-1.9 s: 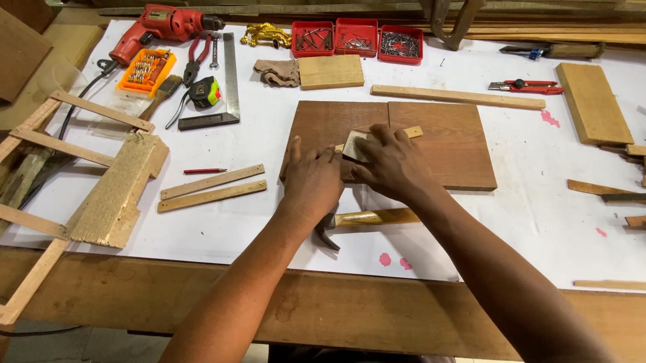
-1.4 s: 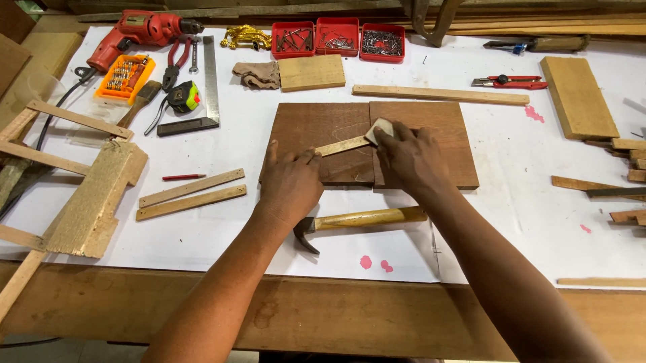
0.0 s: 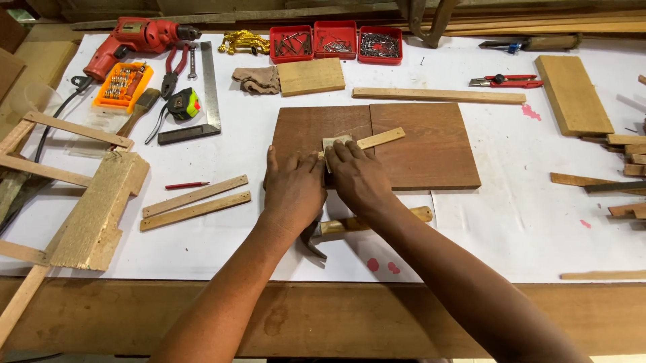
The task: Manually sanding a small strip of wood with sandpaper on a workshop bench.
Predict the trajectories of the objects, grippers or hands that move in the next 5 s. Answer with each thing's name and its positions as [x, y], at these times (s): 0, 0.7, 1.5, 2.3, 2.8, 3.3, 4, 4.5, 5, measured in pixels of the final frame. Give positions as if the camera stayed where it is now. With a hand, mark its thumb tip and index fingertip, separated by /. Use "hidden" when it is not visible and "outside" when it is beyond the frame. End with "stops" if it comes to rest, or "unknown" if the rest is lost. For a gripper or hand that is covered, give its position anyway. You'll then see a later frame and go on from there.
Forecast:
folded piece of sandpaper: [337, 148] [346, 146] [346, 147] [343, 149] [399, 133] [344, 149] [340, 149] [392, 135] [385, 137]
right hand: [335, 171]/[332, 149] [330, 171]/[340, 147] [339, 163]/[339, 148] [339, 164]/[338, 162] [398, 143]/[395, 142] [343, 165]/[342, 156] [325, 175]/[333, 154] [383, 151]/[386, 141] [379, 153]/[377, 148]

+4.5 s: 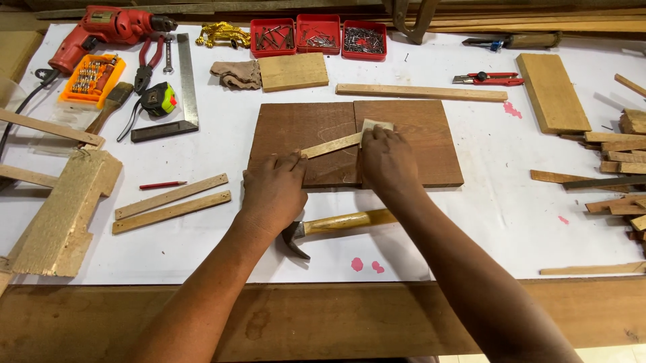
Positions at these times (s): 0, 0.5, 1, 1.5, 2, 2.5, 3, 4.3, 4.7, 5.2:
thin light wooden strip: [343, 142] [344, 143] [343, 143] [360, 135] [356, 135] [346, 136] stops
folded piece of sandpaper: [376, 131] [370, 133] [316, 145] [333, 140] [340, 129] [303, 134] [307, 134] [321, 125] [323, 125] [311, 126]
left hand: [295, 193]/[301, 158] [298, 189]/[303, 159] [298, 184]/[303, 146] [316, 156]/[317, 132] [361, 159]/[352, 128] [347, 166]/[317, 131] [332, 169]/[314, 133] [340, 151]/[332, 129] [334, 141]/[330, 133] [315, 148]/[320, 132]
right hand: [368, 147]/[371, 137] [364, 149]/[362, 144] [311, 170]/[309, 152] [373, 143]/[371, 135] [378, 144]/[376, 141] [375, 153]/[379, 135] [377, 156]/[379, 137] [345, 137]/[345, 128] stops

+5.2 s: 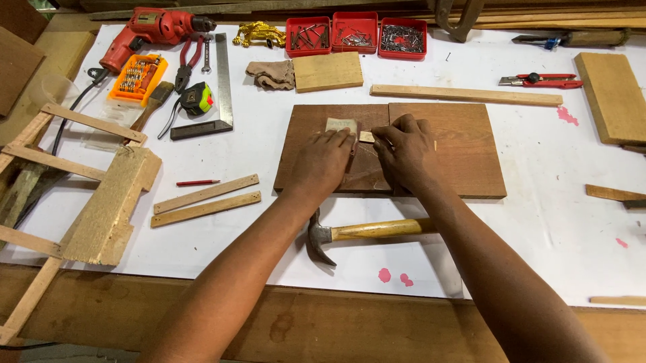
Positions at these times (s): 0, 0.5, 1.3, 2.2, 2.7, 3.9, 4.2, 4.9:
thin light wooden strip: [380, 138] [383, 139] [389, 138] [383, 137] [385, 138] [387, 140] [382, 138] [362, 139]
folded piece of sandpaper: [341, 129] [356, 130] [366, 129] [399, 135] [343, 127] [386, 133] [338, 128] [339, 129]
left hand: [344, 151]/[350, 135] [364, 150]/[369, 136] [373, 152]/[378, 138] [406, 154]/[411, 138] [352, 145]/[356, 134] [390, 151]/[393, 142] [349, 146]/[351, 134] [350, 144]/[351, 136]
right hand: [376, 143]/[377, 131] [381, 142]/[380, 126] [416, 147]/[417, 141] [426, 147]/[424, 141] [425, 146]/[426, 145] [426, 147]/[427, 145] [426, 148]/[427, 145] [395, 149]/[397, 145]

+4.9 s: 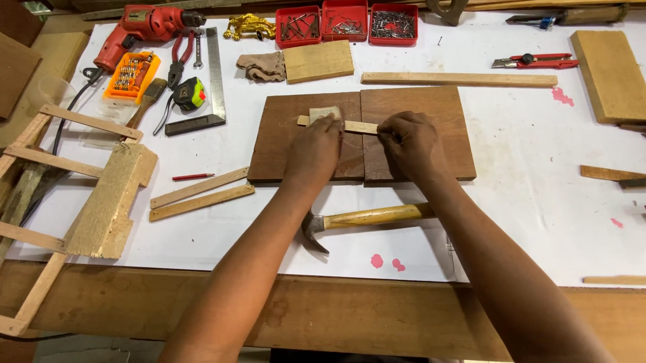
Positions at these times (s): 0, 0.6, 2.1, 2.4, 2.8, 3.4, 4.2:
thin light wooden strip: [347, 126] [347, 133] [355, 119] [368, 128] [371, 133] [376, 128] [377, 128]
folded piece of sandpaper: [325, 117] [361, 135] [353, 149] [351, 164] [388, 126] [371, 137] [384, 131]
left hand: [336, 131]/[338, 123] [369, 143]/[368, 129] [334, 128]/[334, 116] [339, 142]/[339, 129] [352, 149]/[351, 138] [348, 168]/[346, 147] [345, 173]/[345, 147]
right hand: [380, 135]/[382, 131] [378, 143]/[374, 126] [367, 137]/[369, 123] [359, 184]/[351, 162] [388, 141]/[386, 116] [378, 158]/[371, 129] [392, 145]/[383, 121]

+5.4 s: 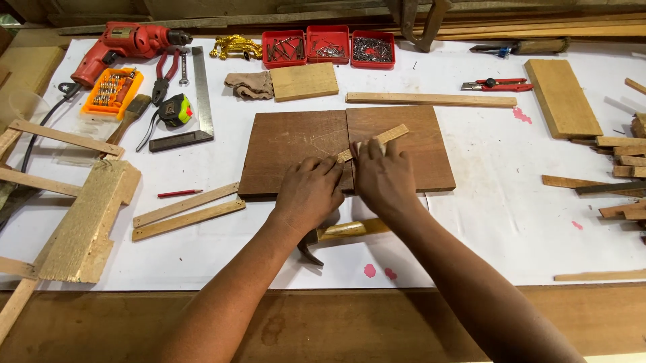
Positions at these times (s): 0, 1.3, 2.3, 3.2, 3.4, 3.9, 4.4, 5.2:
folded piece of sandpaper: [361, 150] [395, 131] [348, 156] [348, 157] [371, 145] [346, 157] [388, 134] [388, 137]
right hand: [362, 166]/[365, 143] [398, 142]/[401, 124] [351, 174]/[353, 147] [352, 173]/[352, 152] [371, 154]/[373, 139] [352, 175]/[352, 154] [394, 150]/[397, 130] [397, 159]/[398, 131]

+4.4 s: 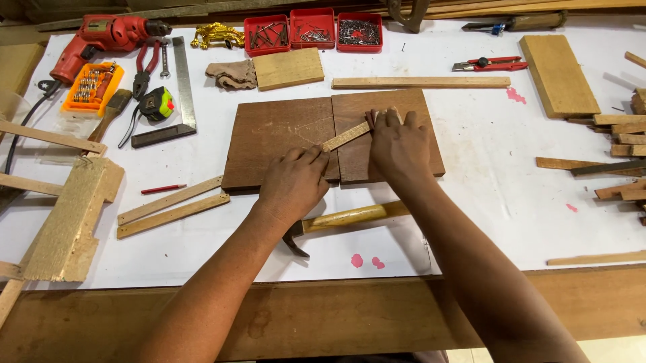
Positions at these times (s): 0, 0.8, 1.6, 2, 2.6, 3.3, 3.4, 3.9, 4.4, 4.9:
thin light wooden strip: [353, 133] [353, 132] [354, 133] [356, 130] [357, 131] [357, 133] [357, 133] [357, 133] [341, 136] [321, 133]
folded piece of sandpaper: [376, 119] [376, 122] [380, 120] [334, 144] [362, 130] [378, 123] [370, 129] [363, 131] [313, 149] [325, 149]
left hand: [323, 179]/[323, 155] [324, 180]/[323, 156] [324, 180]/[324, 155] [325, 183]/[324, 153] [325, 181]/[325, 155] [327, 181]/[326, 156] [327, 182]/[326, 156] [327, 183]/[326, 155] [295, 142]/[299, 126] [344, 182]/[334, 148]
right hand: [383, 135]/[386, 114] [386, 144]/[387, 116] [386, 134]/[388, 114] [342, 163]/[340, 137] [366, 145]/[369, 128] [384, 135]/[388, 118] [372, 142]/[376, 125] [365, 141]/[362, 123] [309, 177]/[320, 139] [354, 141]/[352, 129]

